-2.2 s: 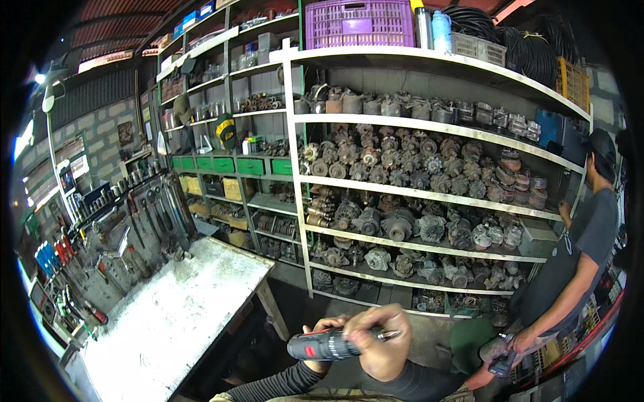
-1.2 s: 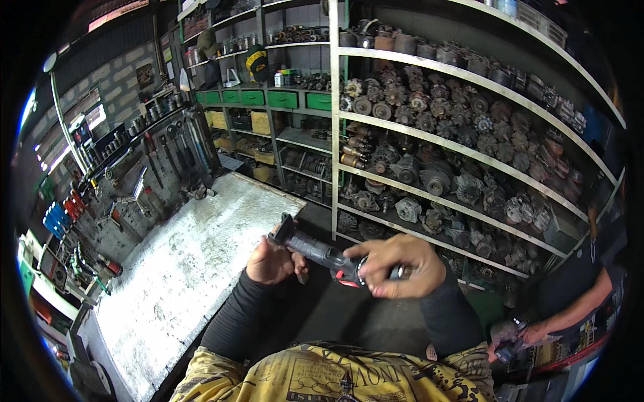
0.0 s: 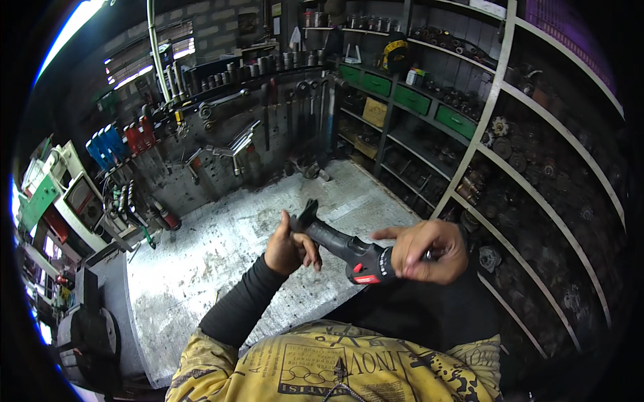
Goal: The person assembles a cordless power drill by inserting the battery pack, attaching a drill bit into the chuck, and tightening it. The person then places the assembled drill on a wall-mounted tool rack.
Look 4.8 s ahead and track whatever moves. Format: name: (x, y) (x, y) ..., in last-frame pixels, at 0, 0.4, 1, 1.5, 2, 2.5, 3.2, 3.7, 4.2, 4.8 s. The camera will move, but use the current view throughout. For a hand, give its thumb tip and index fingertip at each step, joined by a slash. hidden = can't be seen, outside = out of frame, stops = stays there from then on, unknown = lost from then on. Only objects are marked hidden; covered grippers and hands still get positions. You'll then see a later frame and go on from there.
black and red cordless drill: (360, 257) (341, 259) (349, 264) (352, 279) (348, 284) (349, 278) (330, 300) (333, 284) (331, 260) (340, 263)
short metal screwdriver bit: hidden (442, 222) hidden hidden hidden (435, 246) hidden hidden hidden (392, 213)
left hand: (277, 209)/(310, 258) (293, 223)/(316, 243) (345, 275)/(359, 266) (348, 291)/(359, 276) (345, 304)/(363, 281) (334, 277)/(354, 270) (333, 276)/(346, 284) (321, 272)/(334, 278) (299, 262)/(308, 264) (331, 280)/(323, 265)
right hand: (404, 272)/(410, 263) (413, 243)/(422, 218) (450, 243)/(439, 234) (448, 288)/(432, 281) (442, 290)/(428, 280) (405, 246)/(403, 227) (333, 300)/(322, 283) (339, 269)/(340, 252) (370, 215)/(376, 210) (382, 218)/(383, 202)

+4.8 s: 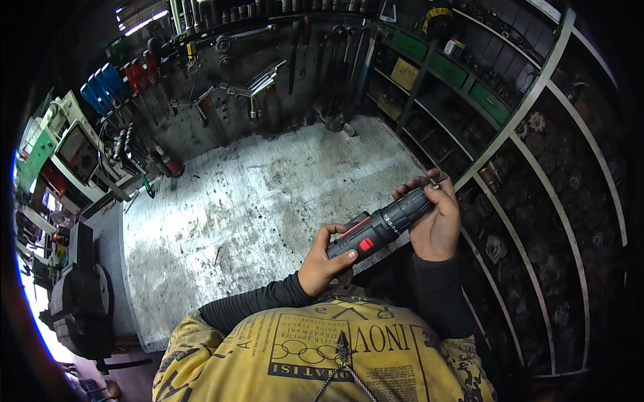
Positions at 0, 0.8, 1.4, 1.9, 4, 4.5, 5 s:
black and red cordless drill: (368, 232) (362, 237) (354, 236) (352, 230) (168, 240) (165, 279) (165, 279)
short metal screwdriver bit: (437, 185) (414, 169) (402, 164) (407, 155) (89, 188) (122, 229) (122, 229)
left hand: (354, 250)/(345, 230) (318, 230)/(358, 251) (312, 232)/(353, 249) (309, 241)/(351, 245) (186, 265)/(213, 235) (292, 288)/(297, 271) (288, 301)/(290, 283)
right hand: (426, 189)/(429, 171) (394, 200)/(408, 147) (382, 200)/(401, 144) (370, 240)/(400, 146) (375, 182)/(288, 113) (297, 217)/(235, 187) (299, 232)/(250, 217)

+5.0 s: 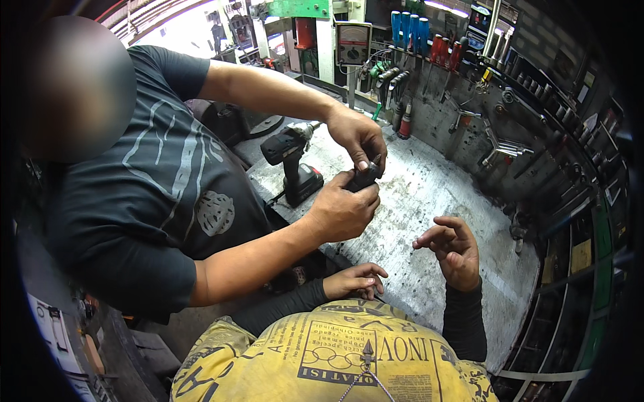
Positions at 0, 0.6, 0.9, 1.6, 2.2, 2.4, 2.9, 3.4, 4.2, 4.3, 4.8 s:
black and red cordless drill: (361, 180) (361, 180) (361, 180) (361, 180) (347, 192) (352, 199) (414, 237) (454, 268) (436, 271) (430, 266) (385, 240)
short metal screwdriver bit: (365, 127) (365, 127) (365, 127) (365, 127) (379, 171) (383, 185) (465, 226) (472, 274) (449, 266) (445, 261) (409, 236)
left hand: (373, 281)/(385, 276) (377, 283)/(390, 280) (375, 284)/(387, 280) (353, 293)/(354, 279) (352, 234)/(369, 209) (344, 223)/(367, 209) (384, 286)/(380, 248) (427, 304)/(443, 262) (422, 298)/(432, 272) (417, 294)/(427, 268) (381, 274)/(388, 246)
right hand: (451, 258)/(435, 218) (463, 269)/(453, 236) (459, 270)/(449, 239) (417, 262)/(412, 246) (365, 201)/(366, 190) (382, 214)/(385, 195) (461, 282)/(468, 237) (445, 289)/(462, 269) (444, 280)/(448, 274) (442, 275)/(446, 269) (415, 240)/(420, 234)

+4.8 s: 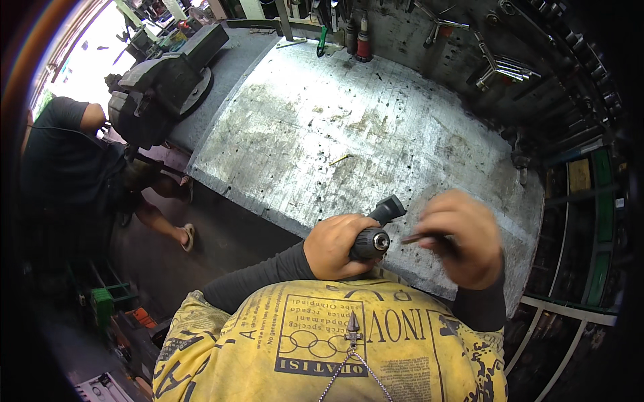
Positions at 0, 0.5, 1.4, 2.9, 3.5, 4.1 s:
black and red cordless drill: (372, 235) (339, 217) (341, 222) (344, 225) (346, 214) (342, 216)
short metal screwdriver bit: (411, 239) (399, 221) (381, 193) hidden hidden hidden
left hand: (374, 260)/(377, 225) (345, 255)/(348, 219) (356, 261)/(367, 225) (348, 259)/(362, 226) stops
right hand: (418, 235)/(426, 226) (407, 203)/(412, 198) (355, 257)/(361, 220) (348, 256)/(342, 208) (350, 251)/(342, 218) (348, 255)/(361, 230)

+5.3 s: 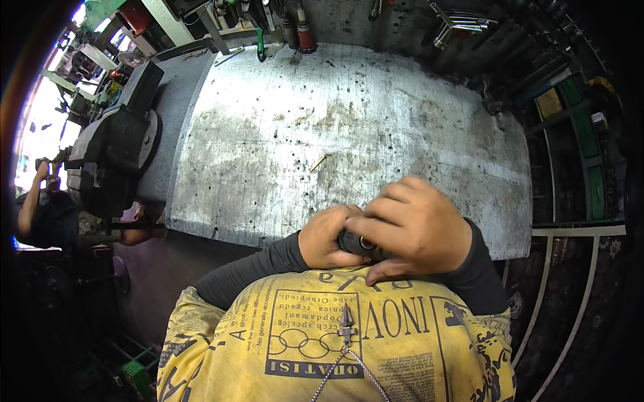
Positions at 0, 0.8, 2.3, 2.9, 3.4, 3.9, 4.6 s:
black and red cordless drill: (355, 241) (361, 236) (352, 221) (348, 215) (348, 222) (359, 223) (359, 221)
left hand: (360, 262)/(363, 223) (359, 257)/(366, 220) (358, 244)/(349, 210) (354, 230)/(340, 204) (359, 243)/(345, 212) (366, 251)/(357, 216) (365, 242)/(354, 210)
right hand: (369, 261)/(371, 227) (365, 263)/(349, 213) (411, 243)/(360, 169) (482, 223)/(394, 157) (418, 193)/(341, 131) (525, 209)/(427, 196) (425, 243)/(391, 180)

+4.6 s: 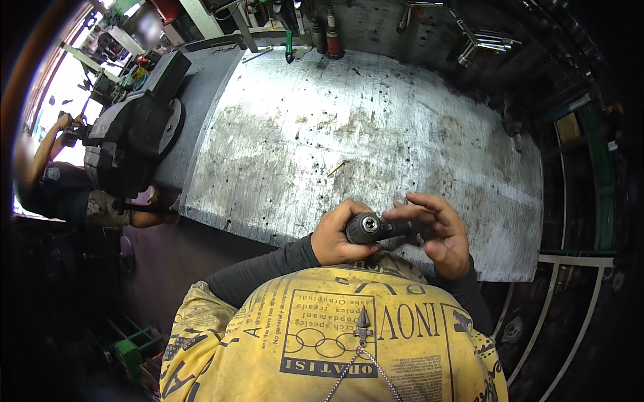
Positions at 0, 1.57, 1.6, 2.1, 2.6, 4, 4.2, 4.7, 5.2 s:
left hand: (373, 250)/(366, 217) (384, 246)/(376, 217) (384, 246)/(376, 217) (385, 240)/(374, 212) (382, 237)/(368, 209) (377, 259)/(379, 232) (378, 258)/(379, 229) (376, 250)/(372, 220) (378, 242)/(370, 214)
right hand: (430, 256)/(405, 191) (403, 215)/(430, 131) (387, 228)/(412, 142) (368, 266)/(376, 179) (361, 243)/(374, 162) (391, 246)/(386, 237) (388, 248)/(378, 232) (384, 291)/(378, 181) (396, 223)/(394, 204)

